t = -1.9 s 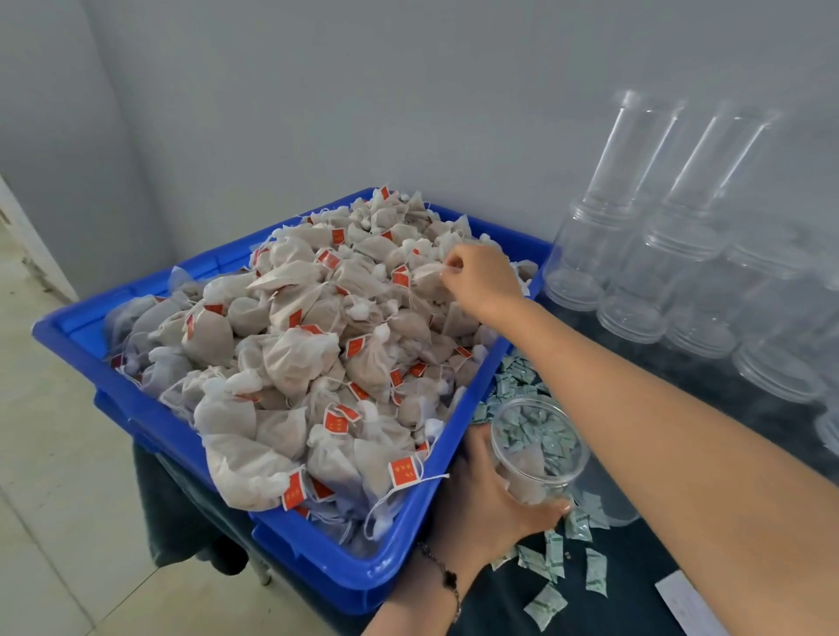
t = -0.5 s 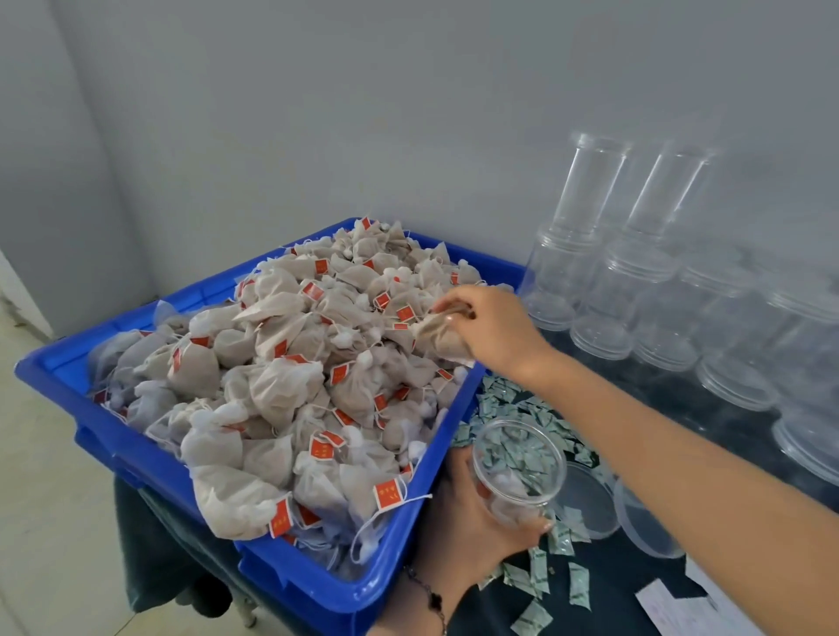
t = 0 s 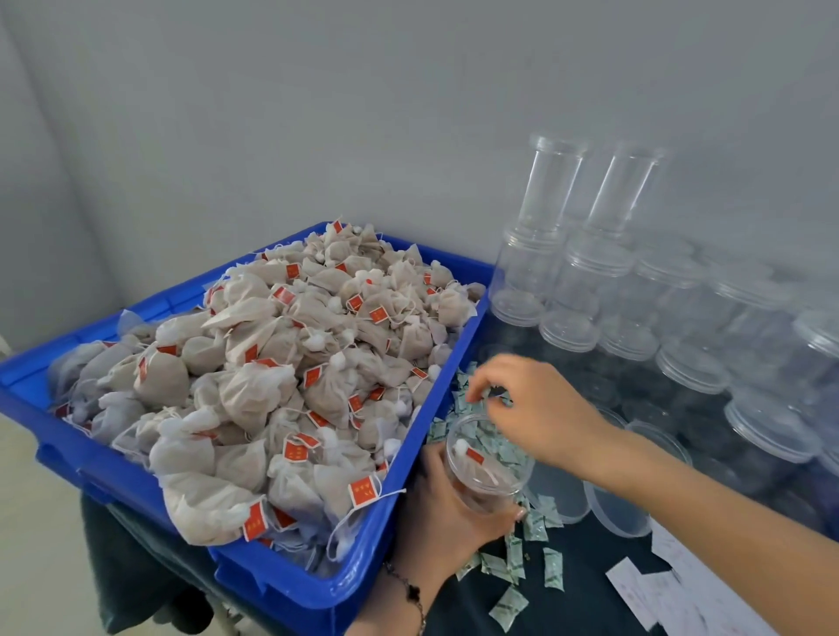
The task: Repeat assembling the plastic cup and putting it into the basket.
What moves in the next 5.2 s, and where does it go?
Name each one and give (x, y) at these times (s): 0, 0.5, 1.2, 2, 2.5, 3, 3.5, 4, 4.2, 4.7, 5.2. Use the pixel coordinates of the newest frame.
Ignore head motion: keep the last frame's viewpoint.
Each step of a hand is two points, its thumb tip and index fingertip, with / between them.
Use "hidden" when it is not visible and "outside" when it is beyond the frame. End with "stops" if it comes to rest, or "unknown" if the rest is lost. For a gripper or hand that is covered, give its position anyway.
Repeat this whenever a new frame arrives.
clear plastic jar: (486, 469) (487, 475) (480, 470) (487, 467) (485, 467) (629, 537) (662, 599) stops
white tea bag with red tag: hidden (391, 413) (474, 464) hidden hidden hidden hidden hidden hidden hidden hidden
small green sachet: hidden hidden hidden hidden (539, 411) (591, 509) outside (654, 634) (655, 634) (659, 632) (653, 628)
white paper label with red print: hidden hidden hidden hidden hidden hidden hidden hidden (773, 603) (787, 608) (728, 546)
left hand: (520, 516)/(460, 450) (518, 511)/(475, 449) (520, 513)/(462, 453) (526, 520)/(455, 452) (523, 516)/(457, 454) (685, 626)/(602, 513) outside/(624, 560) outside/(619, 563) outside/(623, 566) outside/(629, 570) outside/(624, 572)
right hand: (478, 393)/(451, 398) (396, 381)/(384, 387) (450, 443)/(495, 484) (521, 503)/(524, 503) (540, 401)/(539, 396) (698, 514)/(677, 514) (732, 635)/(735, 622) (764, 609)/(756, 572) (762, 586)/(775, 586) (817, 577)/(818, 584) (739, 536)/(749, 532)

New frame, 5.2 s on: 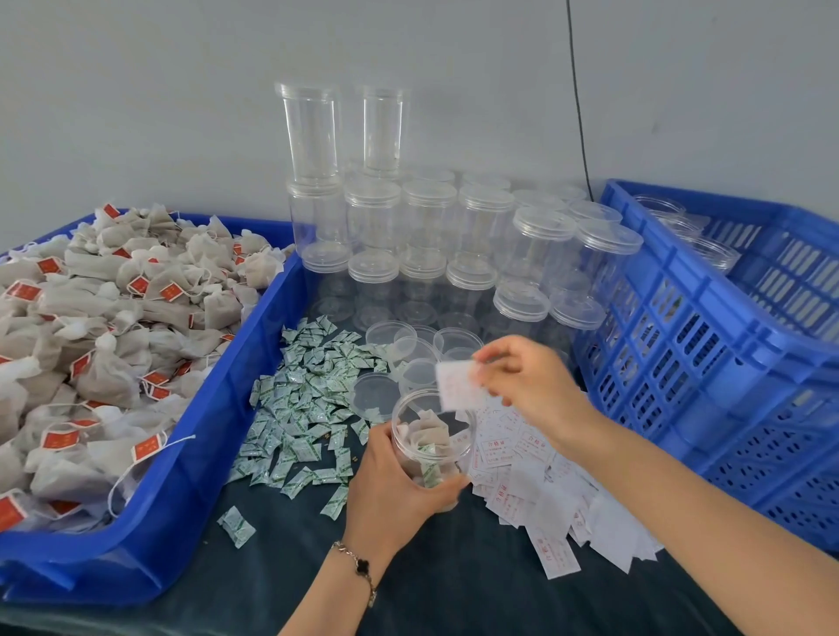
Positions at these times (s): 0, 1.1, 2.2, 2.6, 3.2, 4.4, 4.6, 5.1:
clear plastic jar: (433, 441) outside hidden hidden hidden hidden hidden hidden
clear plastic jar: (311, 134) (311, 134) hidden hidden hidden (312, 115) stops
white paper label with red print: (460, 386) outside hidden hidden hidden hidden hidden hidden
left hand: (469, 484)/(409, 435) outside unknown
right hand: (468, 376)/(468, 370) outside unknown

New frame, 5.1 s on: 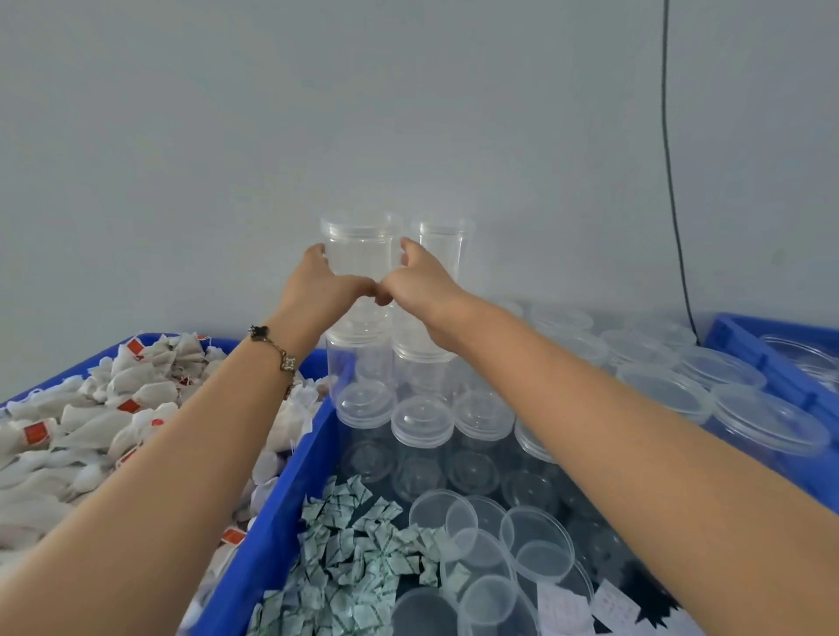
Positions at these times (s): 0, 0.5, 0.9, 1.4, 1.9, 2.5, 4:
clear plastic jar: (361, 265) (450, 503) outside outside outside outside outside
clear round plastic lid: (361, 226) (450, 447) outside outside outside outside outside
left hand: (379, 287)/(321, 242) (531, 569)/(428, 456) outside outside outside outside outside
right hand: (383, 298)/(402, 241) (496, 547)/(509, 471) outside outside outside outside outside

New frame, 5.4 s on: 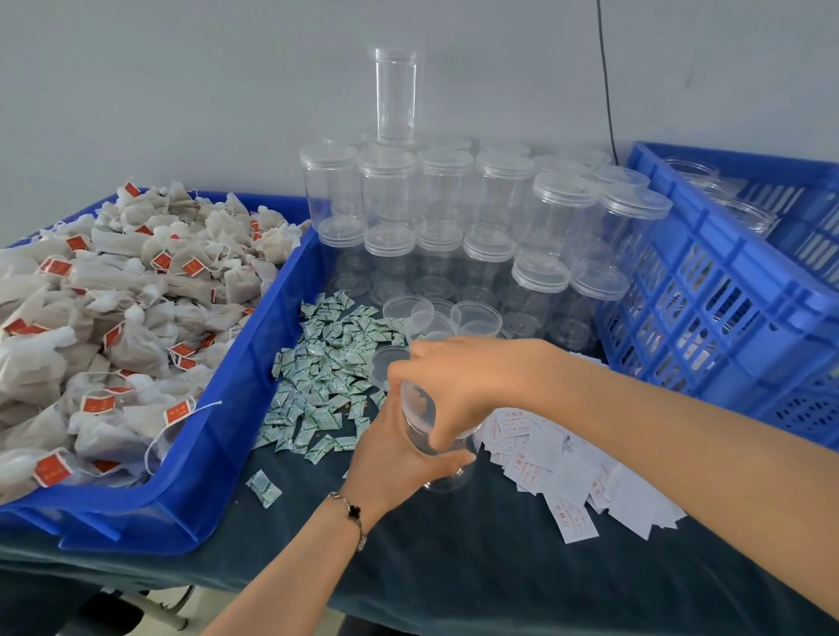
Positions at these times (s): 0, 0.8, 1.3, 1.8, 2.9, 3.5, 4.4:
clear plastic jar: (442, 442) (429, 409) (313, 358) (294, 379) (305, 407) stops
clear round plastic lid: (438, 400) (434, 312) (428, 306) (422, 299) stops
white tea bag with red tag: hidden hidden hidden (225, 294) (298, 419) (296, 426) hidden
white tea bag with red tag: hidden hidden hidden hidden (149, 412) (170, 332) (313, 409)
left hand: (470, 458)/(430, 386) (466, 437)/(419, 380) (356, 369)/(282, 347) (334, 390)/(282, 358) (341, 416)/(279, 386) (341, 427)/(272, 396) (338, 418)/(296, 395)
right hand: (431, 438)/(396, 386) (437, 340)/(457, 313) (254, 266)/(236, 270) (235, 293)/(239, 300) (143, 422)/(154, 402) (156, 219)/(146, 225) (214, 363)/(205, 368)

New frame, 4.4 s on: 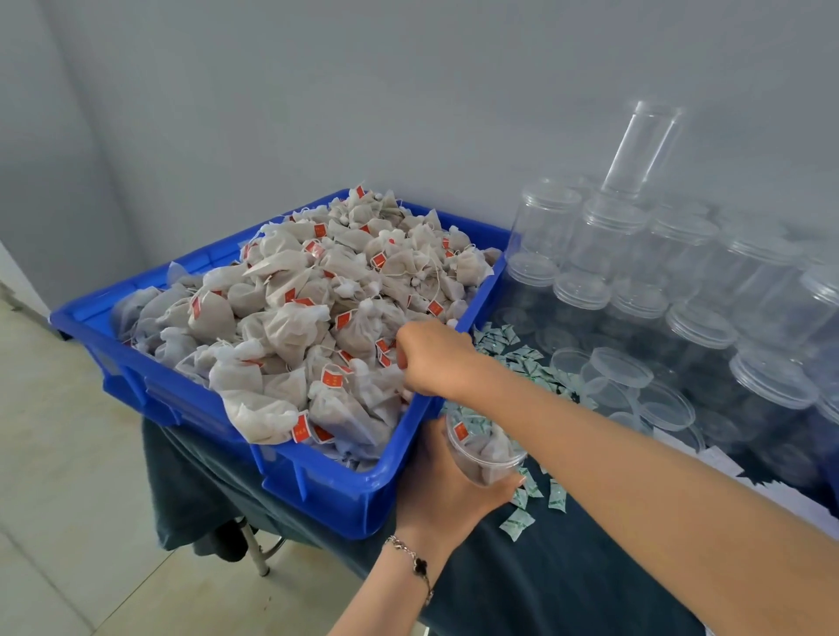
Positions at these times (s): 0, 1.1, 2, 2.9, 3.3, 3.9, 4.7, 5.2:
clear plastic jar: (485, 443) (487, 438) (487, 436) (483, 451) (483, 441) (486, 438) (478, 437) (602, 475)
white tea bag with red tag: hidden (491, 343) (491, 446) hidden hidden hidden hidden hidden
white tea bag with red tag: hidden hidden hidden (382, 388) (480, 439) (489, 443) hidden hidden
small green sachet: hidden hidden hidden hidden hidden hidden (473, 439) (591, 470)
left hand: (522, 467)/(474, 424) (529, 481)/(453, 420) (521, 475)/(459, 420) (507, 467)/(476, 461) (525, 479)/(454, 425) (523, 483)/(452, 427) (523, 483)/(452, 429) (654, 532)/(583, 450)
right hand: (419, 371)/(412, 373) (491, 337)/(482, 339) (464, 316)/(446, 311) (397, 352)/(386, 349) (478, 405)/(474, 409) (514, 479)/(510, 458) (487, 420)/(464, 416) (637, 448)/(612, 443)

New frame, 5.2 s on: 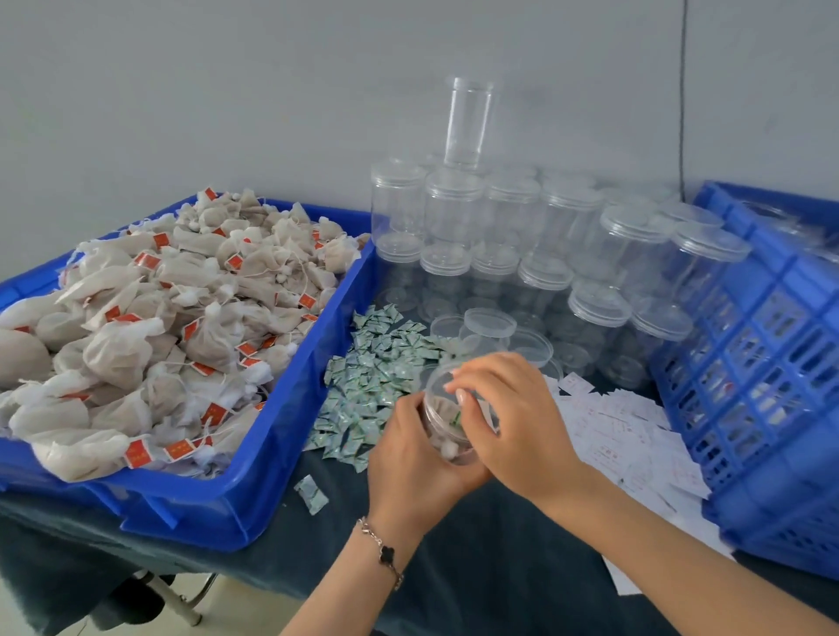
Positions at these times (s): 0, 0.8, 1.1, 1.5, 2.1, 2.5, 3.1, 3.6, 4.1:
clear plastic jar: (455, 420) (511, 452) (510, 451) (511, 451) (508, 456) (507, 454) (508, 453) (532, 442) outside
small green sachet: (446, 417) (502, 457) (500, 456) (500, 456) (502, 462) hidden hidden hidden hidden
white paper label with red print: hidden hidden (574, 432) (580, 418) (509, 429) (505, 452) (503, 453) (526, 448) outside
left hand: (499, 455)/(439, 402) (554, 499)/(483, 435) (553, 499)/(482, 435) (553, 499)/(481, 434) (553, 498)/(482, 442) (551, 498)/(481, 435) (552, 497)/(483, 438) (584, 500)/(509, 419) outside
right hand: (467, 387)/(454, 389) (557, 439)/(562, 428) (568, 407)/(567, 406) (588, 390)/(584, 395) (512, 413)/(514, 417) (497, 438)/(490, 420) (515, 441)/(489, 419) (570, 431)/(554, 397) outside

